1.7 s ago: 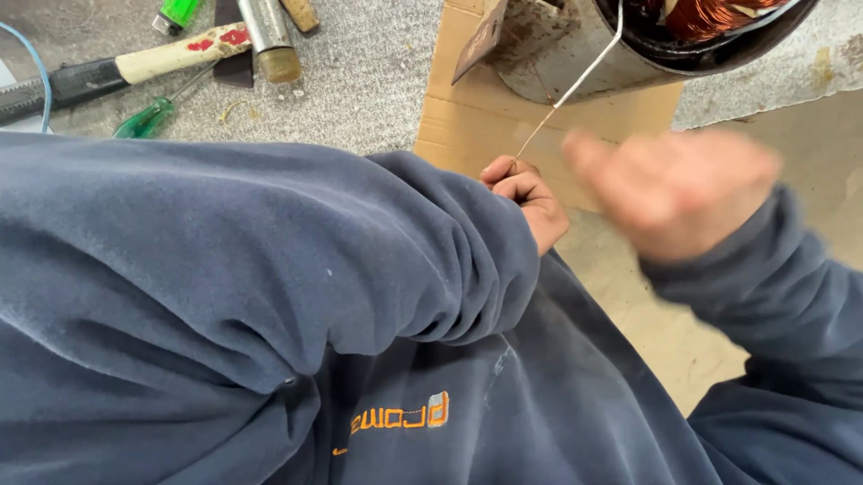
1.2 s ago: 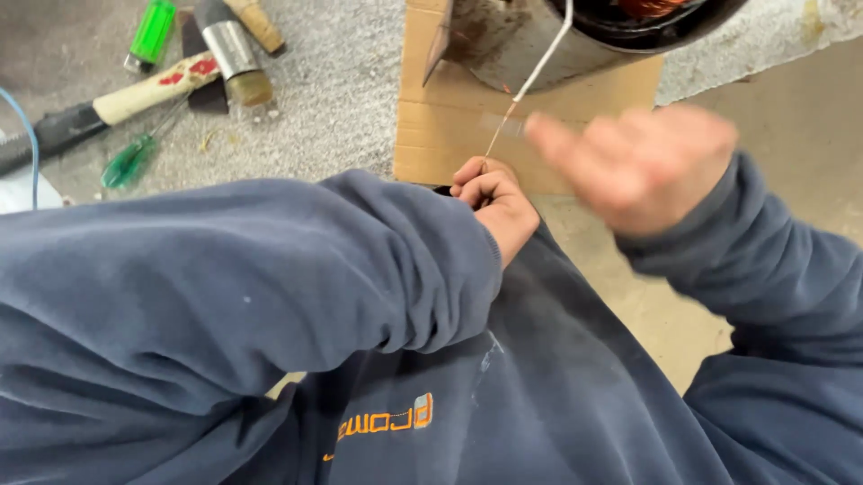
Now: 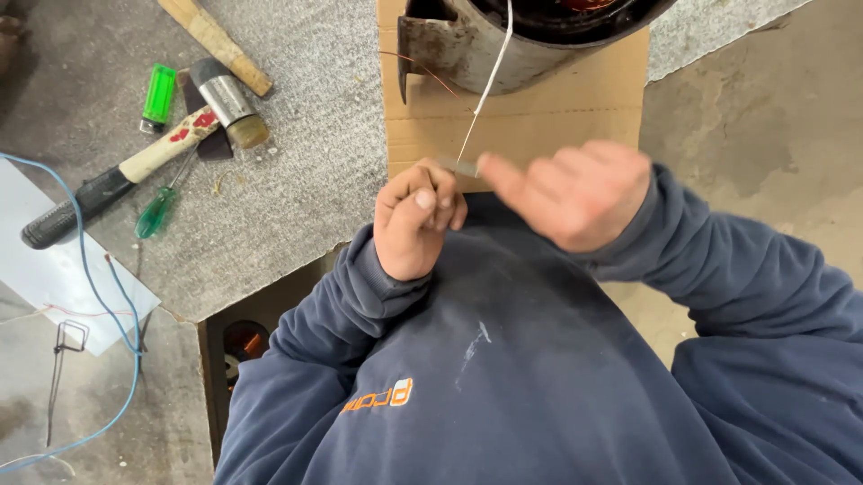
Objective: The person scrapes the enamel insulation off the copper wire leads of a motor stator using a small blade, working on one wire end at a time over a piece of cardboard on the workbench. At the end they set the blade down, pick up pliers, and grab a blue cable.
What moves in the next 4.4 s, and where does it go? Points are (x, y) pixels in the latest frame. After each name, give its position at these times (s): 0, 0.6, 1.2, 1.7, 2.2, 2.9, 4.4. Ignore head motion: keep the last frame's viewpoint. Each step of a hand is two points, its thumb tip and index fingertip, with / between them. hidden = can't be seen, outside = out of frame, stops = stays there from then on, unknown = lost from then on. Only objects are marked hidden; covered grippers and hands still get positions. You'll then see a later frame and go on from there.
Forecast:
small steel blade: (462, 167) (522, 162) (491, 150) (525, 143) (492, 155) (450, 164) (470, 138)
white-sleeved copper wire lead: (476, 115) (469, 114) (482, 121) (469, 123) (447, 124) (440, 123) (468, 133)
left hand: (429, 194)/(425, 217) (413, 186)/(413, 212) (434, 190)/(430, 215) (401, 191)/(405, 214) (445, 172)/(449, 175) (428, 200)/(445, 187) (454, 189)/(439, 199)
right hand: (532, 183)/(490, 153) (517, 176)/(526, 155) (495, 171)/(483, 138) (525, 162)/(531, 143) (488, 155)/(502, 143) (492, 166)/(470, 148) (497, 162)/(493, 134)

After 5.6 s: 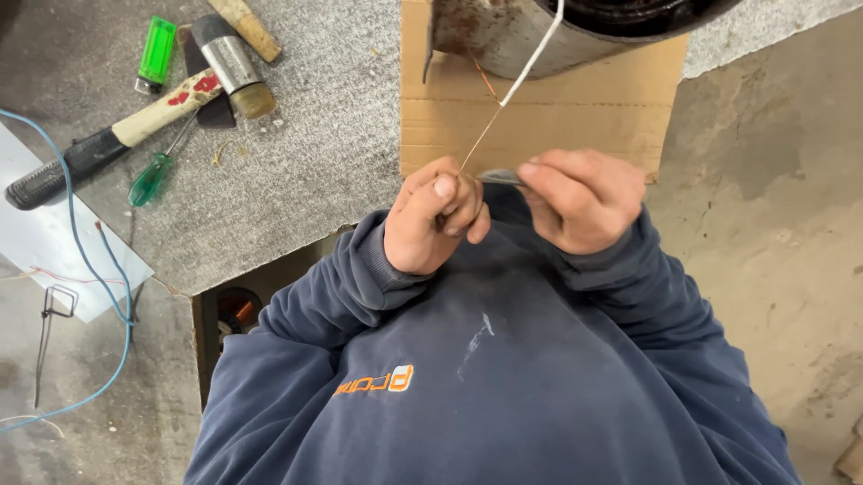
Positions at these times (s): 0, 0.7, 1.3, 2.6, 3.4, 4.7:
small steel blade: (503, 176) (490, 147) (529, 107) (552, 101) (530, 128) (570, 134)
white-sleeved copper wire lead: (502, 105) (489, 102) (527, 90) (500, 112) (500, 112) (532, 116)
left hand: (445, 176)/(445, 205) (449, 164)/(447, 188) (478, 174)/(456, 182) (459, 215)/(443, 218) (457, 86)/(461, 81) (520, 219)/(516, 213)
right hand: (514, 174)/(528, 166) (535, 166)/(524, 146) (569, 158)/(550, 121) (552, 107)/(562, 99) (543, 115)/(554, 104) (756, 40)/(742, 59)

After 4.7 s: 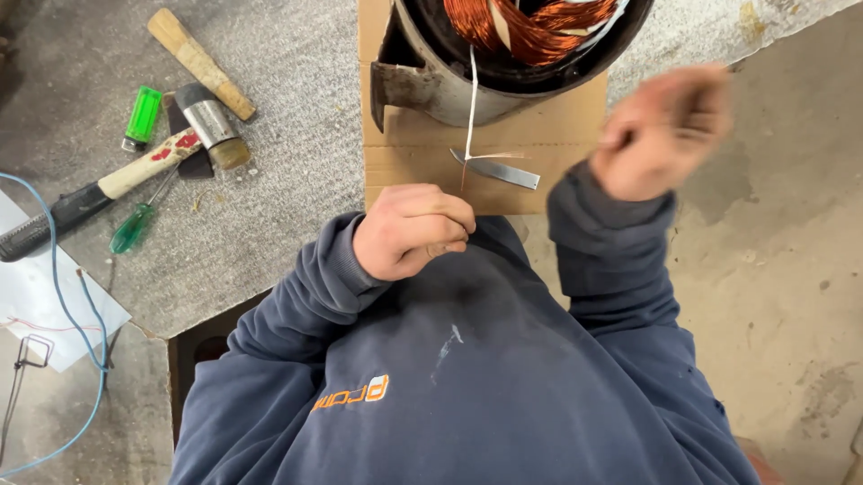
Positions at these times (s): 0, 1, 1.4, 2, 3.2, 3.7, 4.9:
small steel blade: (499, 170) (464, 184) (450, 193) (468, 142) (465, 143) (457, 148) (449, 182)
white-sleeved copper wire lead: (467, 156) (471, 150) (470, 150) (474, 133) (460, 122) (462, 124) (470, 139)
left hand: (464, 247)/(459, 242) (464, 234)/(456, 227) (457, 234)/(454, 228) (437, 234)/(426, 218) (430, 216)/(411, 201) (433, 219)/(414, 199) (442, 235)/(452, 229)
right hand: (637, 86)/(633, 101) (502, 188)/(496, 167) (496, 192)/(487, 178) (515, 176)/(511, 168) (528, 176)/(511, 148) (521, 176)/(499, 147) (521, 197)/(500, 169)

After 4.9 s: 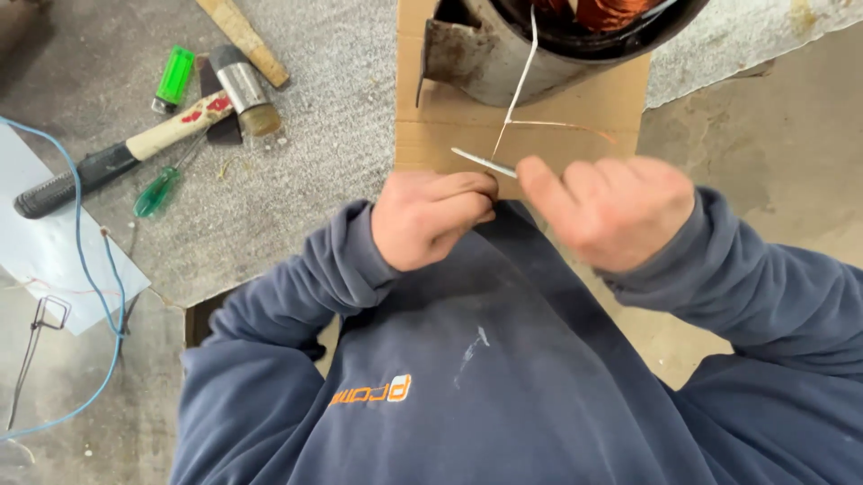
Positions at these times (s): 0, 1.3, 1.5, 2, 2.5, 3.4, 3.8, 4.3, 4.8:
small steel blade: (488, 163) (473, 188) (481, 159) (543, 207) (494, 170) (480, 178) (507, 140) (489, 143) (471, 138)
white-sleeved copper wire lead: (507, 121) (494, 134) (488, 139) (492, 145) (496, 132) (505, 136) (502, 136) (495, 137) (495, 138)
left hand: (473, 220)/(485, 214) (433, 216)/(442, 221) (434, 216)/(443, 221) (453, 231)/(455, 235) (483, 221)/(478, 217) (476, 221)/(474, 221) (473, 217)/(473, 219) (444, 211)/(449, 220) (427, 205)/(435, 213)
right hand: (561, 182)/(541, 152) (514, 178)/(516, 163) (514, 159)/(523, 151) (548, 209)/(549, 202) (521, 194)/(511, 155) (531, 191)/(518, 167) (535, 159)/(533, 144) (517, 164)/(514, 150) (492, 150)/(491, 132)

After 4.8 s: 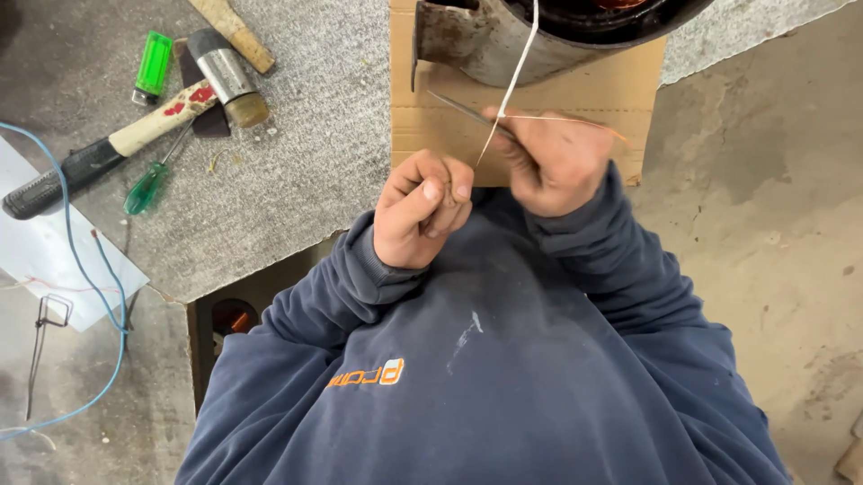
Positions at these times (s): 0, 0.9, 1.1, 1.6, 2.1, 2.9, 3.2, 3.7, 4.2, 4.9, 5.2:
small steel blade: (475, 115) (533, 187) (551, 187) (474, 141) (472, 139) (500, 136) (478, 109) (484, 108) (488, 165) (467, 141) (526, 157)
white-sleeved copper wire lead: (500, 115) (499, 100) (509, 100) (511, 100) (511, 97) (502, 108) (500, 109) (500, 115) (487, 111) (477, 113) (481, 117)
left hand: (428, 187)/(437, 195) (481, 200)/(488, 189) (488, 197)/(486, 192) (490, 193)/(480, 199) (489, 196)/(483, 186) (443, 184)/(443, 198) (438, 181)/(436, 193) (432, 184)/(430, 196) (425, 187)/(422, 202) (419, 183)/(417, 199) (409, 184)/(410, 203)
right hand: (497, 128)/(496, 108) (545, 189)/(566, 172) (567, 191)/(591, 178) (556, 182)/(502, 133) (558, 177)/(500, 131) (495, 149)/(493, 119) (489, 133)/(487, 106) (495, 138)/(489, 109) (505, 153)/(516, 147) (468, 160)/(476, 147) (510, 160)/(528, 150)

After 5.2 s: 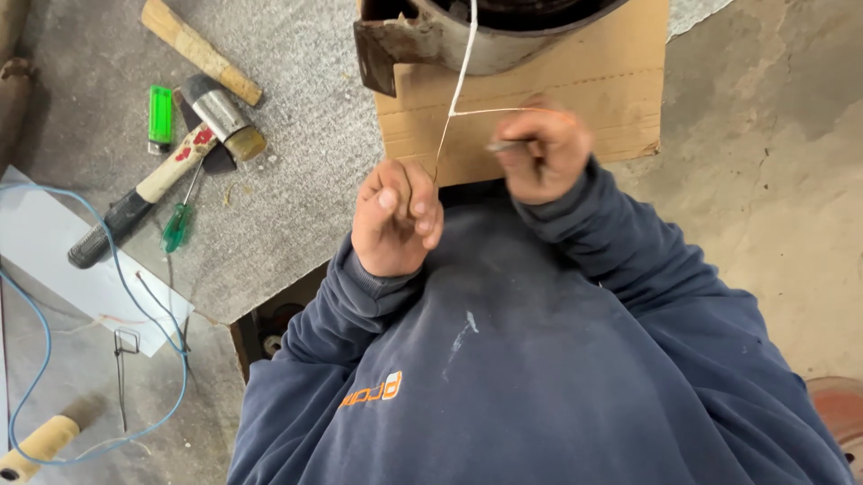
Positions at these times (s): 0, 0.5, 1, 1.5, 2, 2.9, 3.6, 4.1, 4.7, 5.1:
small steel blade: (508, 144) (469, 122) (449, 126) (459, 114) (444, 127) (420, 148) (503, 109) (428, 156) (483, 168) (411, 117)
white-sleeved copper wire lead: (450, 113) (454, 107) (461, 104) (470, 103) (468, 107) (430, 105) (442, 108) (448, 107) (431, 99) (431, 94)
left hand: (386, 194)/(394, 210) (443, 146)/(444, 142) (446, 167)/(436, 169) (456, 158)/(418, 192) (438, 178)/(415, 193) (409, 177)/(403, 211) (426, 167)/(402, 192) (431, 163)/(401, 195) (403, 171)/(375, 190) (399, 179)/(382, 187)
right hand: (493, 150)/(509, 137) (485, 145)/(477, 102) (479, 146)/(460, 114) (488, 131)/(475, 108) (494, 133)/(475, 104) (449, 147)/(447, 137) (489, 150)/(496, 122) (452, 155)/(428, 118) (492, 197)/(477, 151) (500, 154)/(416, 108)

